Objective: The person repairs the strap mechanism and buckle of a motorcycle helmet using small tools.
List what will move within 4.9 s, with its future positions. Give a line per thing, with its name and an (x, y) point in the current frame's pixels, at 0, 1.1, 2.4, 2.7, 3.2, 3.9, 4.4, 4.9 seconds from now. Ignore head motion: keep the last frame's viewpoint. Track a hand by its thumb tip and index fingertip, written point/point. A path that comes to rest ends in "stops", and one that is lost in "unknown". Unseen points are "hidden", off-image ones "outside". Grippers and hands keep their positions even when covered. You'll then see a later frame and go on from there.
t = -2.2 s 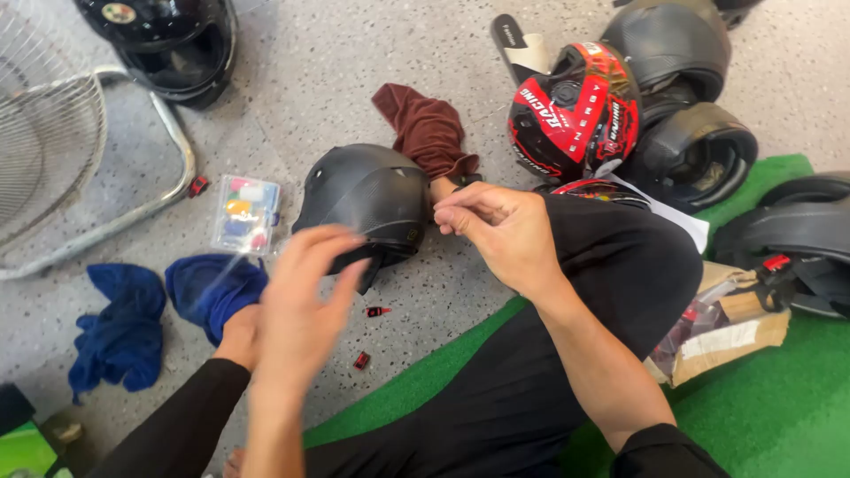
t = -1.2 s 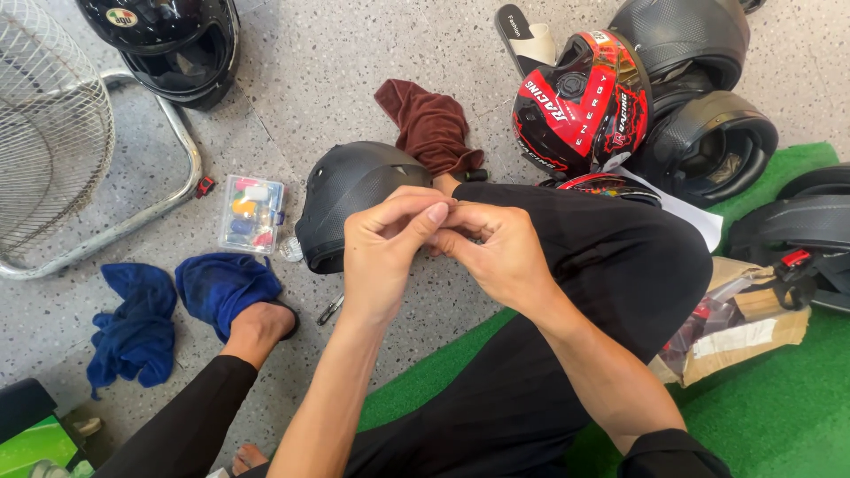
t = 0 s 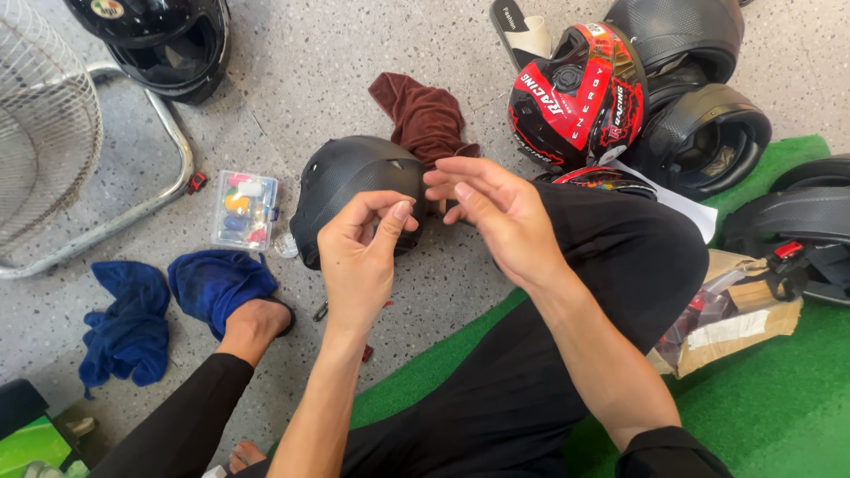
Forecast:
thin dark thread with needle: (417, 202) (416, 203) (418, 219) (423, 222) (417, 220) (424, 224) (417, 220) (420, 229)
left hand: (405, 206)/(409, 201) (378, 215)/(372, 208) (407, 211)/(403, 213) (412, 213)/(410, 211) (397, 207)/(398, 214) (416, 214)/(419, 215) (404, 211)/(407, 212) (404, 212)/(408, 212)
right hand: (458, 191)/(441, 166) (461, 194)/(454, 193) (441, 241)/(433, 217) (437, 245)/(433, 209) (442, 239)/(436, 226) (429, 243)/(433, 212) (443, 257)/(429, 224) (434, 244)/(432, 234)

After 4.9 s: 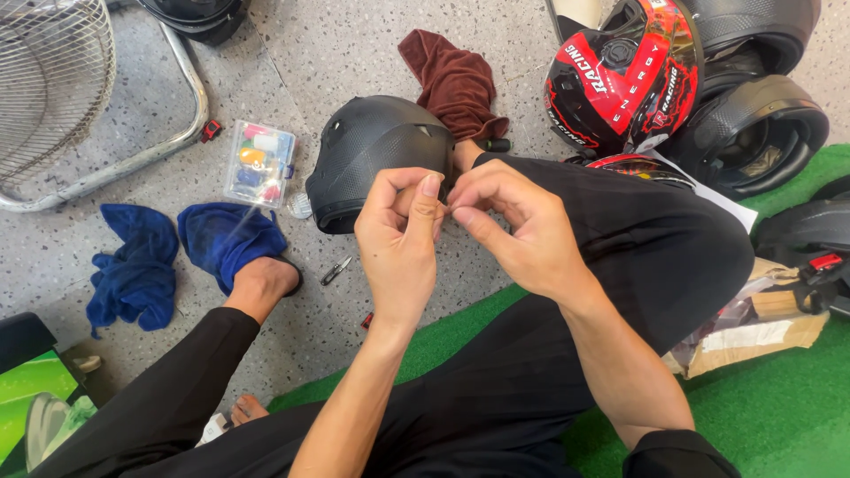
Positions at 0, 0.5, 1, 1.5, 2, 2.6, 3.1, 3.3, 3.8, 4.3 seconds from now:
thin dark thread with needle: (446, 202) (460, 206) (462, 216) (464, 216) (458, 216) (458, 223) (457, 235) (457, 243) (455, 235) (456, 217)
left hand: (432, 182)/(435, 182) (451, 202)/(462, 213) (461, 221)/(459, 227) (450, 224)/(454, 222) (453, 219)/(452, 214) (454, 224)/(445, 224) (457, 237)/(446, 238) (454, 248)/(446, 249) (452, 237)/(452, 247) (452, 224)/(452, 226)
right hand: (461, 219)/(459, 208) (469, 212)/(476, 199) (472, 224)/(476, 207) (484, 221)/(481, 194) (469, 226)/(466, 209) (468, 229)/(465, 213) (471, 243)/(465, 229) (465, 248)/(462, 237) (462, 246)/(463, 233) (471, 219)/(466, 213)

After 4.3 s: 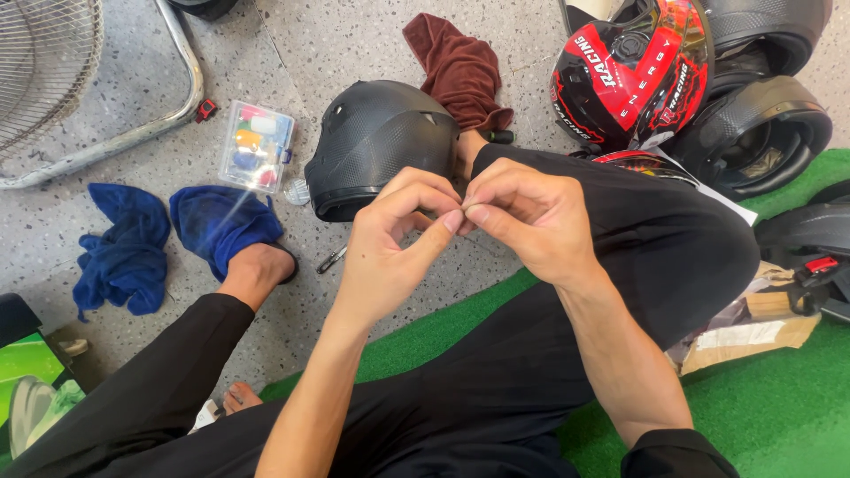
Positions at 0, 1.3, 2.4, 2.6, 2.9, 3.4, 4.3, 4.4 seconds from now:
thin dark thread with needle: (462, 210) (460, 214) (531, 190) (514, 202) (532, 192) (539, 206) (529, 209) (527, 208)
left hand: (458, 217)/(458, 219) (455, 222)/(447, 216) (473, 256)/(486, 267) (442, 273)/(448, 294) (414, 287)/(420, 305) (388, 299)/(399, 306) (348, 306)/(347, 308) (342, 307)/(344, 309)
right hand: (477, 212)/(472, 207) (469, 222)/(468, 211) (588, 132)/(585, 127) (607, 121)/(600, 115) (671, 102)/(662, 102) (744, 95)/(733, 95) (753, 98)/(741, 104) (758, 96)/(745, 100)

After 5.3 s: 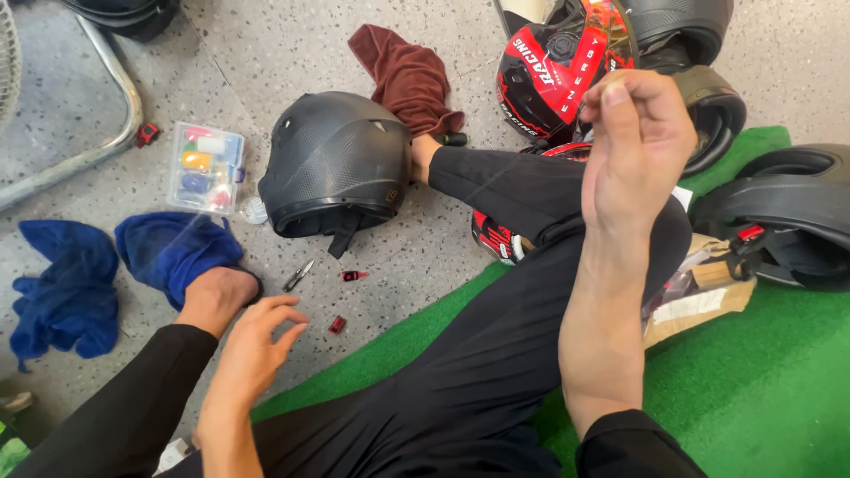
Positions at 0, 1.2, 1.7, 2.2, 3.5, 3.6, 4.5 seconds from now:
thin dark thread with needle: (478, 189) (458, 175) (472, 164) (441, 146) (462, 165) (465, 167) (466, 183)
left hand: (301, 331)/(300, 322) (442, 219)/(450, 173) (467, 177)/(478, 179) (426, 158)/(441, 154) (457, 181)/(456, 176) (453, 177)/(453, 175) (456, 190)/(461, 195)
right hand: (615, 89)/(613, 93) (463, 183)/(467, 177) (481, 161)/(483, 160) (474, 171)/(451, 145) (483, 160)/(490, 161) (502, 140)/(502, 142) (482, 170)/(473, 170)

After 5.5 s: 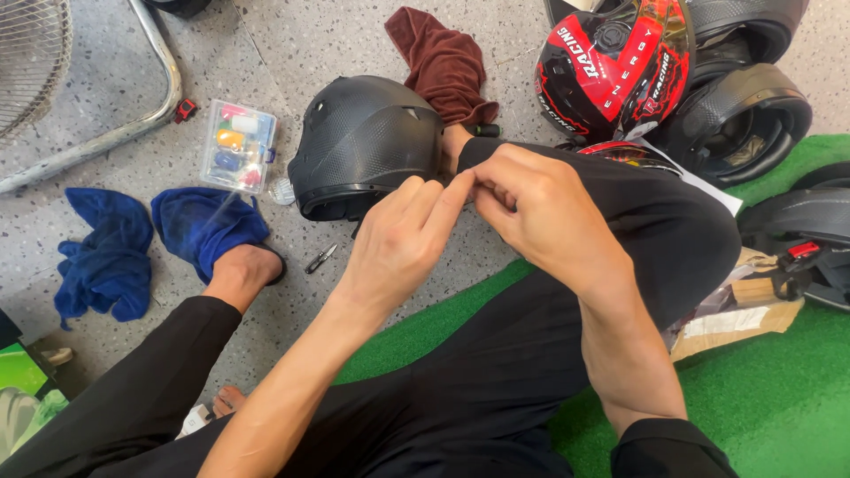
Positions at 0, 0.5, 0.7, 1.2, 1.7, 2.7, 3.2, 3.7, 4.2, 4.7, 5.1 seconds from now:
thin dark thread with needle: (474, 179) (463, 185) (467, 188) (457, 189) (455, 173) (449, 170) (458, 176) (455, 177) (454, 182) (451, 186) (452, 189)
left hand: (448, 214)/(467, 168) (450, 211)/(457, 187) (457, 197)/(454, 186) (454, 198)/(457, 196) (448, 187)/(455, 177) (444, 182)/(450, 174) (450, 190)/(454, 176) (453, 191)/(452, 180) (449, 189)/(451, 186) (448, 194)/(444, 196) (444, 194)/(449, 198)
right hand: (471, 194)/(475, 180) (468, 195)/(467, 178) (487, 196)/(475, 175) (470, 189)/(484, 157) (471, 191)/(507, 139) (468, 189)/(497, 156) (465, 184)/(472, 167) (459, 187)/(464, 173) (462, 189)/(468, 177) (461, 196)/(461, 187) (463, 198)/(462, 181)

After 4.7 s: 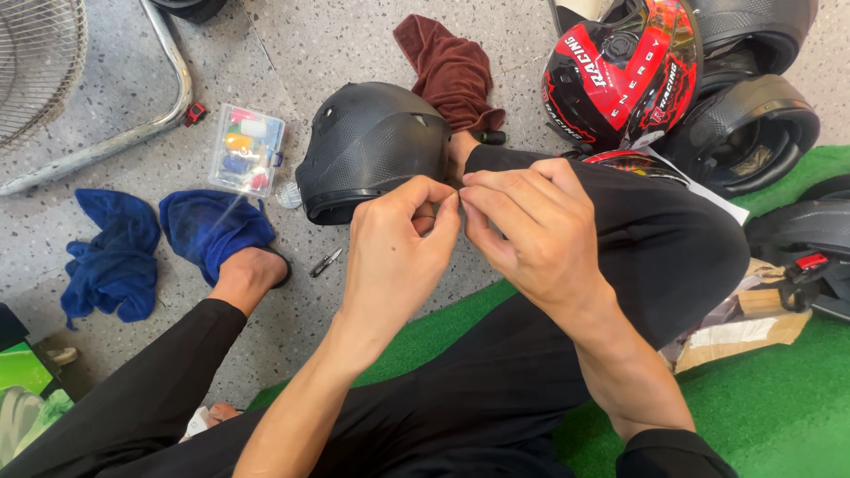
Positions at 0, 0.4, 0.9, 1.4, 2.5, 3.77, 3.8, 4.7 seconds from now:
thin dark thread with needle: (460, 191) (460, 194) (464, 188) (461, 190) (448, 197) (423, 220) (423, 223) (404, 228)
left hand: (456, 199)/(451, 201) (452, 198)/(456, 202) (455, 199)/(459, 198) (449, 200)/(457, 200) (432, 202)/(441, 204) (415, 223)/(423, 226) (415, 224)/(422, 227) (393, 191)/(404, 191)
right hand: (469, 201)/(470, 192) (470, 203)/(470, 186) (485, 191)/(477, 180) (480, 192)/(471, 181) (467, 191)/(457, 190) (429, 233)/(427, 210) (430, 232)/(427, 218) (420, 255)/(408, 249)

